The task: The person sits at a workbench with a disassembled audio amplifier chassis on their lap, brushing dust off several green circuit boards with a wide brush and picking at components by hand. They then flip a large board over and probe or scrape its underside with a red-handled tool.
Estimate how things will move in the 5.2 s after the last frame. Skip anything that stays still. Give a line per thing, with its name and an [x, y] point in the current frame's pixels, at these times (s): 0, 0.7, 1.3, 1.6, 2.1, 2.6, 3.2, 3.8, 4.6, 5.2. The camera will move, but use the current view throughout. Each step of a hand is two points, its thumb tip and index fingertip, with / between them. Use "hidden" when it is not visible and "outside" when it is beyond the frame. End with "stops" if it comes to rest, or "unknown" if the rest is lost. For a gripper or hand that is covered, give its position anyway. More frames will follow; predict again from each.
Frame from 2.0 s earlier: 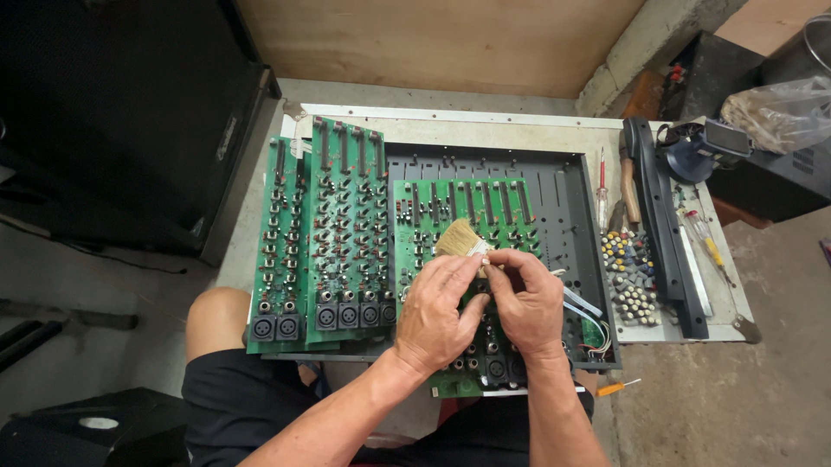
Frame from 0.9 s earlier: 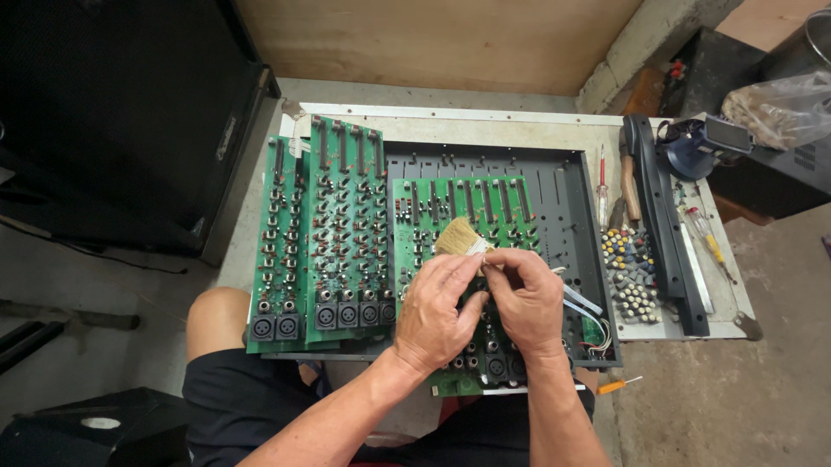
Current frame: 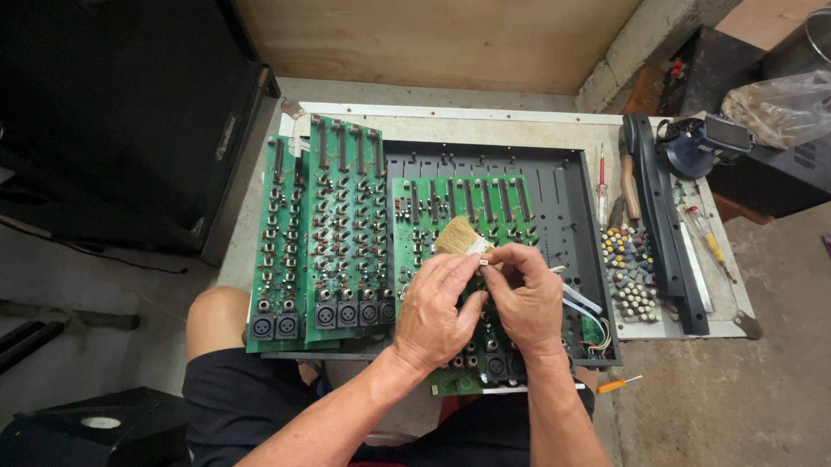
small metal component: [483, 261] [481, 262] [483, 260] [481, 259] [481, 259] [480, 262] [483, 260] [483, 260] [519, 251] [634, 233]
left hand: [480, 297]/[476, 256] [481, 299]/[473, 257] [480, 296]/[475, 254] [480, 297]/[474, 256] [480, 296]/[475, 253] [479, 298]/[474, 260] [481, 299]/[474, 259] [480, 298]/[474, 259] [483, 300]/[479, 280] [475, 304]/[471, 285]
right hand: [485, 267]/[495, 256] [483, 268]/[491, 260] [485, 268]/[492, 259] [485, 266]/[491, 257] [487, 266]/[492, 256] [482, 271]/[488, 258] [492, 263]/[491, 254] [489, 264]/[491, 256] [522, 257]/[526, 252] [636, 232]/[641, 229]

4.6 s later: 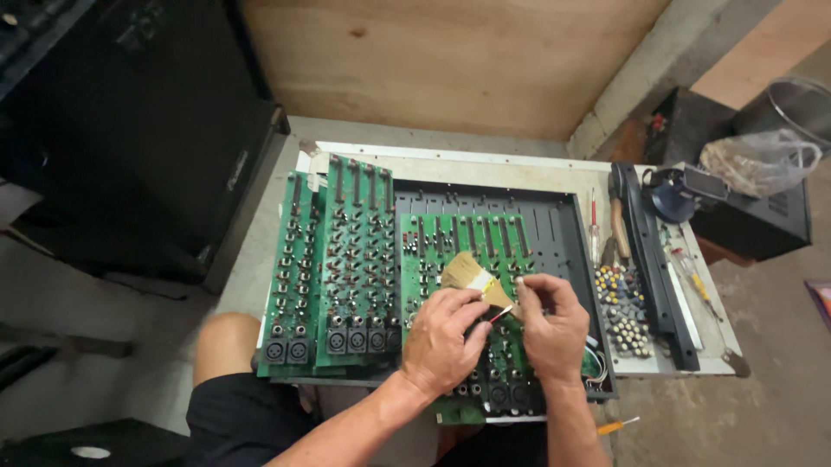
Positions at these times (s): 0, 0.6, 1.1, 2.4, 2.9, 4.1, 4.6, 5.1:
wide paintbrush with red-tipped wooden handle: [486, 284] [486, 284] [486, 284] [533, 270] [642, 318] [700, 399] [678, 398] [675, 402]
red and clear tester screwdriver: [499, 314] [499, 317] [523, 319] [472, 283] [576, 290] [638, 277] stops
small metal component: [519, 280] [626, 267] hidden hidden hidden hidden hidden hidden
left hand: [487, 325]/[483, 306] [479, 330]/[475, 312] [480, 328]/[476, 312] [466, 294]/[459, 298] [562, 247]/[545, 257] [526, 352]/[518, 351] [535, 314]/[543, 307] [545, 305]/[546, 295]
right hand: [523, 286]/[527, 281] [628, 266]/[632, 263] [630, 268]/[631, 260] [552, 310]/[556, 305] [618, 352]/[608, 337] [725, 442]/[713, 423] [679, 430]/[677, 421] [670, 426]/[671, 414]

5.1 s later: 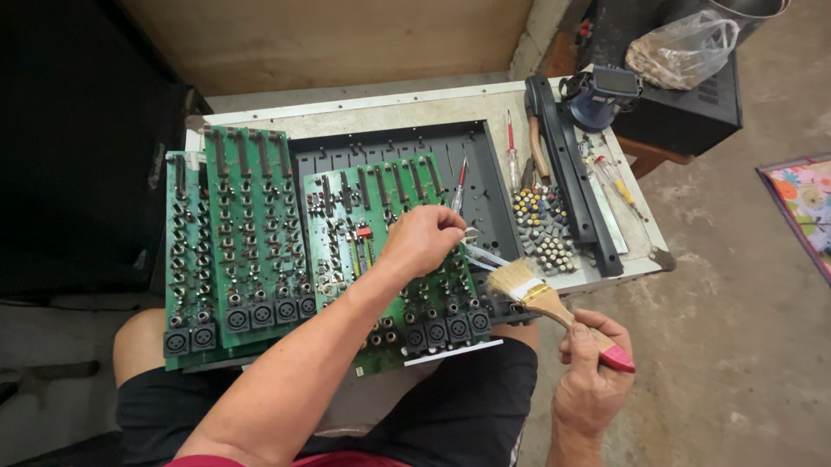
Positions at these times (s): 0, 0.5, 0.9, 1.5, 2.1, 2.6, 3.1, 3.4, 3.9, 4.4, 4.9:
wide paintbrush with red-tipped wooden handle: [547, 302] [542, 302] [549, 304] [568, 315] [553, 309] [552, 308] [553, 309] [553, 312] [556, 315] [582, 316] [574, 318]
left hand: [458, 235]/[461, 224] [453, 243]/[463, 227] [465, 228]/[476, 228] [460, 240]/[468, 234] [474, 217]/[473, 206] [476, 211]/[472, 203] [477, 205]/[475, 194] [481, 211]/[481, 210] [453, 227]/[463, 230] [468, 230]/[470, 230] [474, 231]/[481, 233]
right hand: [580, 327]/[584, 315] [576, 327]/[580, 315] [583, 327]/[586, 317] [602, 338]/[606, 329] [585, 332]/[589, 323] [583, 330]/[589, 321] [584, 331]/[588, 323] [584, 336]/[589, 327] [586, 337]/[591, 328] [611, 345]/[618, 337] [607, 344]/[612, 337]

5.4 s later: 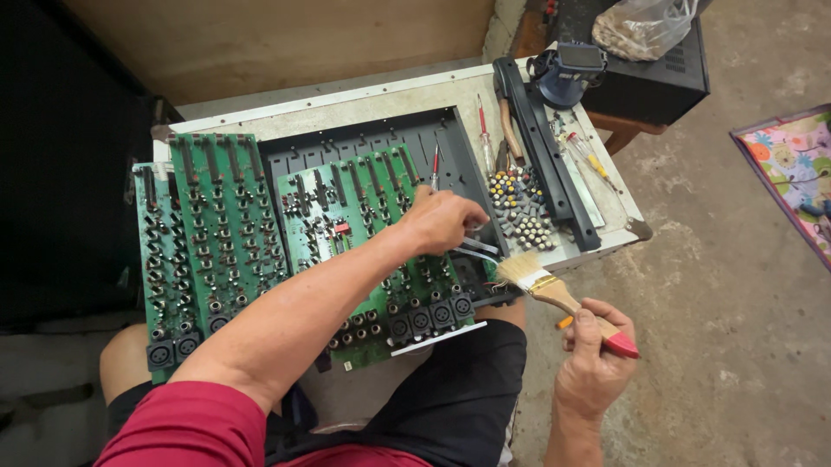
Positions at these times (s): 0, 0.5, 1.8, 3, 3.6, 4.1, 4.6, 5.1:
wide paintbrush with red-tipped wooden handle: [553, 292] [559, 294] [567, 295] [559, 298] [558, 289] [560, 284] [565, 290] [593, 292]
left hand: [458, 226]/[480, 224] [475, 230]/[489, 225] [466, 231]/[481, 231] [456, 261]/[458, 265] [459, 254]/[465, 250] [461, 251]/[475, 243] [465, 246]/[471, 253] [466, 254]/[474, 252]
right hand: [585, 313]/[592, 304] [593, 315]/[598, 307] [601, 315]/[607, 309] [580, 326]/[592, 316] [574, 322]/[585, 313] [575, 316]/[587, 307] [582, 320]/[594, 311] [606, 330]/[622, 319]

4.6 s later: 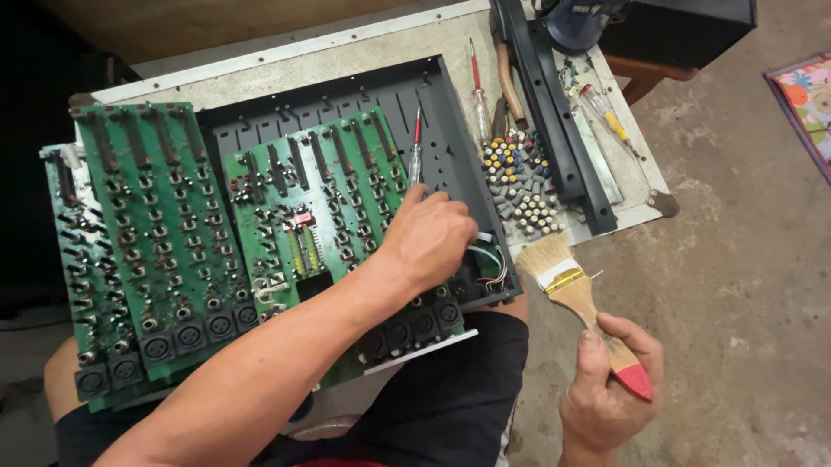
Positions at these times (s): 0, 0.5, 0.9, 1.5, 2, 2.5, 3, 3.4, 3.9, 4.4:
wide paintbrush with red-tipped wooden handle: [574, 294] [609, 300] [530, 299] [488, 281] [523, 266] [599, 309] [658, 289] [485, 332] [258, 375] [285, 379]
left hand: [452, 238]/[459, 246] [449, 259]/[460, 257] [381, 345]/[378, 327] [293, 364]/[276, 339] [287, 392]/[272, 369] [394, 372]/[381, 330] [323, 307]/[308, 280] [443, 426]/[449, 377] [285, 383]/[308, 382] [298, 382]/[320, 377]
right hand: [594, 334]/[609, 322] [623, 350]/[644, 336] [547, 345]/[563, 325] [551, 285]/[551, 284] [576, 288]/[589, 278] [636, 347]/[647, 337] [691, 364]/[713, 338] [526, 409]/[542, 365] [487, 348]/[483, 326] [467, 324]/[452, 327]

